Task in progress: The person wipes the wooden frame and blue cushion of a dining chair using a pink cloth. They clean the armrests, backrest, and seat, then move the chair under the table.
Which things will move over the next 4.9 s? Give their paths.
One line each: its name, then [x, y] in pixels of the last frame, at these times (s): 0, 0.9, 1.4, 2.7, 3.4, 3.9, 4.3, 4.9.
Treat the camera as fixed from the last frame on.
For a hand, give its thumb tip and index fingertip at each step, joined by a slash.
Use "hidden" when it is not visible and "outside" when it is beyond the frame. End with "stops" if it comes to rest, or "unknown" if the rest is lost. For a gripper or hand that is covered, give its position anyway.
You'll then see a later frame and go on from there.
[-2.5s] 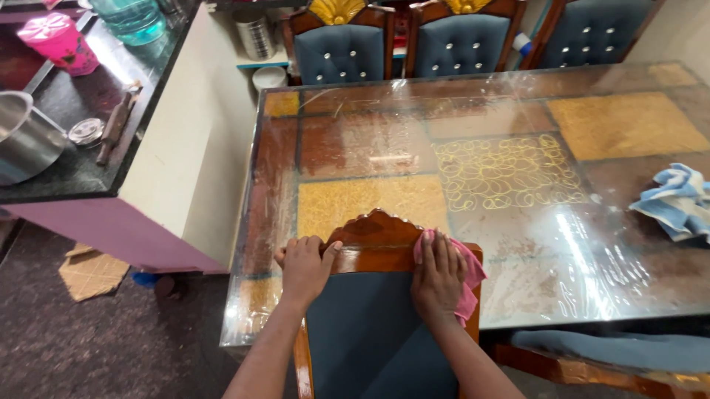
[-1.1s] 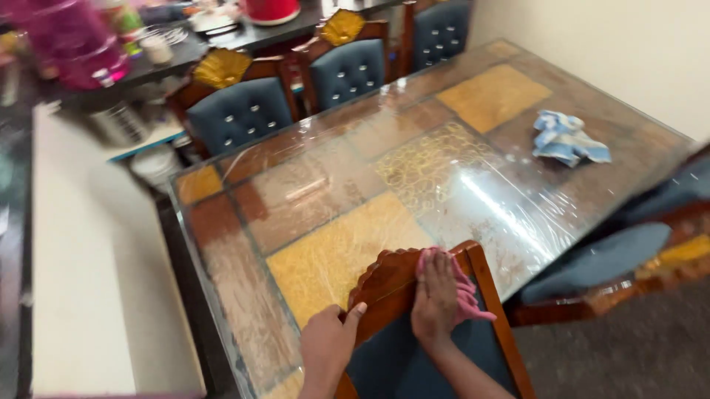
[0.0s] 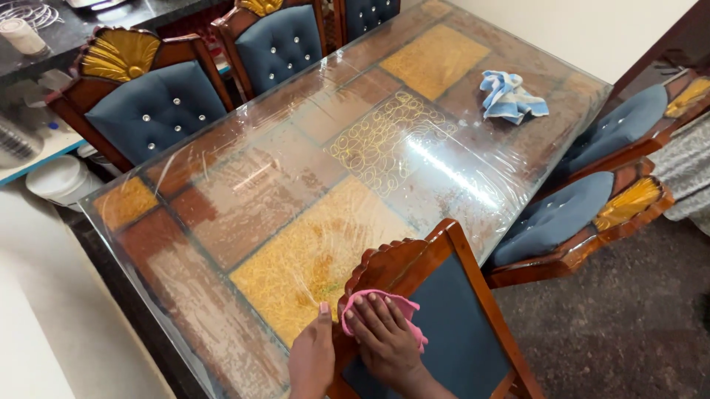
pink cloth: [388, 314] [398, 295] [381, 328] [445, 255] [372, 363] [369, 347] [396, 394] [367, 364]
left hand: [323, 308]/[332, 319] [331, 298]/[336, 325] [313, 293]/[338, 310] [287, 298]/[337, 299] [285, 292]/[337, 299] [288, 285]/[347, 310] [300, 297]/[339, 315] [305, 295]/[342, 316]
right hand: [361, 335]/[349, 310] [366, 315]/[359, 287] [341, 369]/[333, 332] [370, 234]/[366, 232] outside/[330, 398] [316, 398]/[314, 348] outside outside/[329, 351]

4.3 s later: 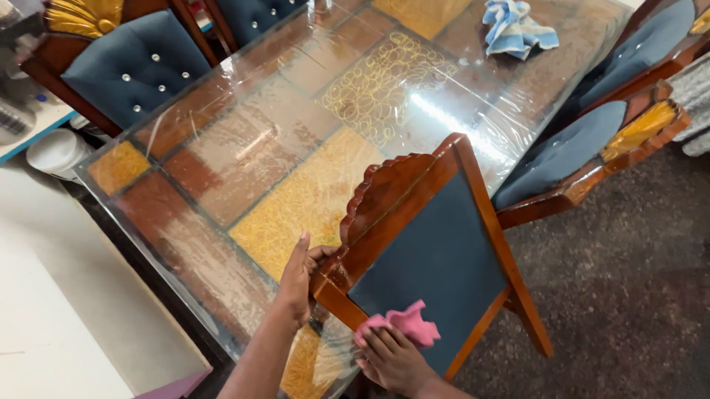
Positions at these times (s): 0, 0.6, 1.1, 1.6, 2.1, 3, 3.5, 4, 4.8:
pink cloth: [402, 326] [372, 297] [387, 187] [479, 168] [441, 154] [367, 249] [379, 308] [422, 351] [456, 201]
left hand: [304, 235]/[343, 252] [308, 232]/[346, 252] [331, 220]/[343, 254] [366, 221]/[356, 239] [359, 221]/[353, 238] [289, 221]/[333, 228] [326, 241]/[350, 245] [341, 245]/[344, 246] [354, 260]/[331, 243]
right hand: [363, 361]/[362, 338] [322, 337]/[335, 286] [383, 185]/[379, 150] [487, 159]/[487, 158] [446, 130]/[448, 140] [321, 291]/[321, 281] [367, 349]/[343, 334] [433, 368]/[412, 360] [458, 196]/[438, 199]

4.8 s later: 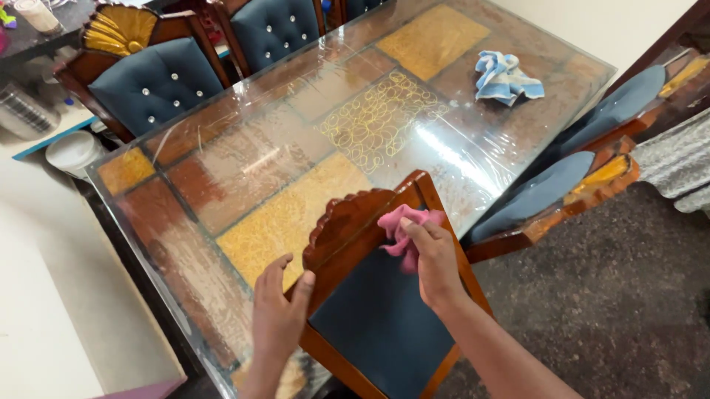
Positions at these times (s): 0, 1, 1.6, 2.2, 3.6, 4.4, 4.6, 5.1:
pink cloth: [405, 228] [443, 282] [376, 263] [389, 280] [405, 299] [361, 234] [360, 226] [361, 234]
left hand: [308, 275]/[292, 258] [351, 349]/[342, 352] [381, 285]/[388, 278] [373, 280]/[379, 284] [384, 303]/[386, 261] [333, 192]/[321, 173] [373, 287]/[376, 270] [334, 281]/[337, 265]
right hand: [407, 225]/[390, 226] [488, 237]/[464, 237] [388, 295]/[382, 279] [408, 289]/[410, 273] [426, 282]/[420, 255] [385, 202]/[394, 187] [390, 205]/[398, 190] [394, 203]/[398, 190]

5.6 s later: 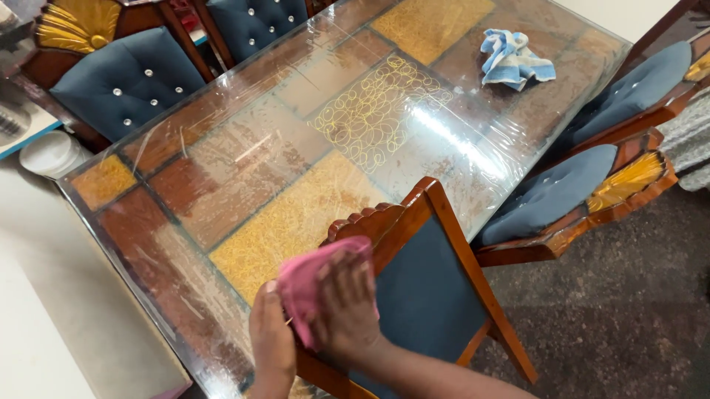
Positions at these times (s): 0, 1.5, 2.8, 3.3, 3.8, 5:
pink cloth: [319, 279] [480, 251] [527, 316] [477, 300] [490, 355] [530, 342]
left hand: [273, 288]/[290, 277] [459, 214]/[447, 178] [530, 320]/[538, 305] [539, 344]/[537, 330] [531, 333]/[519, 319] [523, 332]/[511, 318]
right hand: [305, 313]/[314, 267] [477, 254]/[473, 252] [522, 329]/[522, 311] [473, 313]/[483, 301] [523, 332]/[502, 331] [522, 341]/[517, 337]

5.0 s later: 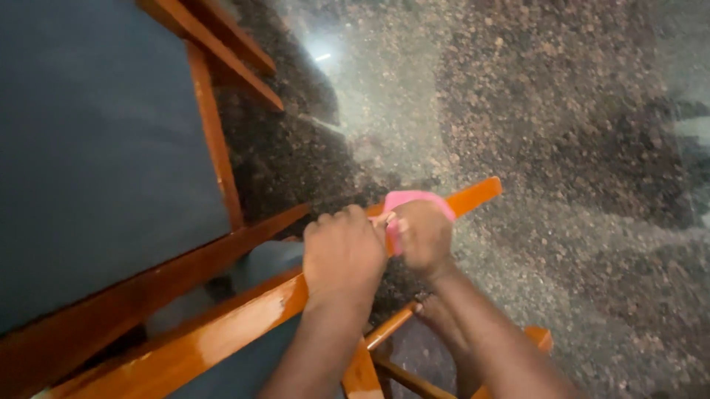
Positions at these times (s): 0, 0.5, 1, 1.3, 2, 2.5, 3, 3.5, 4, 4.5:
pink cloth: [413, 206] [450, 194] [427, 206] [470, 191] [474, 174] [401, 220] [276, 332] outside outside [324, 333]
left hand: [380, 221]/[351, 213] [370, 213]/[350, 234] [379, 214]/[355, 235] [378, 214]/[363, 234] [372, 211]/[361, 224] [360, 244]/[359, 239] outside outside outside outside
right hand: [400, 219]/[395, 214] [454, 185]/[447, 193] [411, 218]/[409, 212] [480, 176]/[472, 178] [487, 173]/[474, 174] [397, 229]/[400, 224] [277, 376]/[258, 344] outside outside [319, 351]/[329, 325]

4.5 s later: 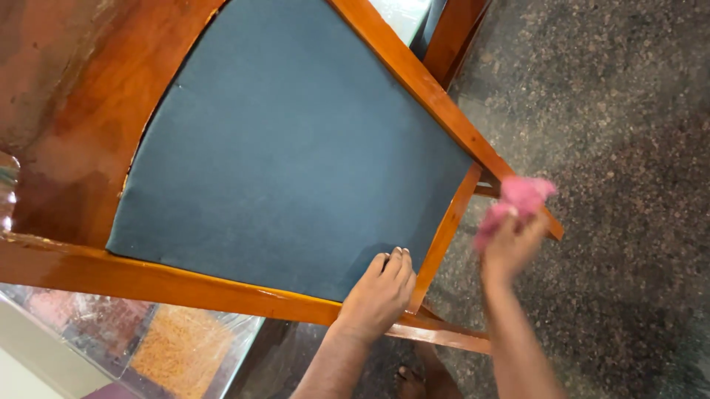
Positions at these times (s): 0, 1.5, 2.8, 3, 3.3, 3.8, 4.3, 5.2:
pink cloth: [515, 204] [429, 280] [445, 331] [494, 343] [470, 331] [474, 330] [497, 342] [118, 152]
left hand: [400, 285]/[405, 260] [406, 283]/[408, 255] [413, 283]/[413, 268] [413, 275]/[413, 266] [414, 284]/[417, 267] [418, 281]/[420, 263] [413, 272]/[412, 256] outside/[48, 106]
right hand: [506, 212]/[518, 204] [420, 306]/[428, 276] [452, 366]/[447, 340] [495, 392]/[491, 355] [437, 366]/[432, 338] [472, 358]/[453, 342] [486, 352]/[487, 327] [120, 215]/[78, 194]

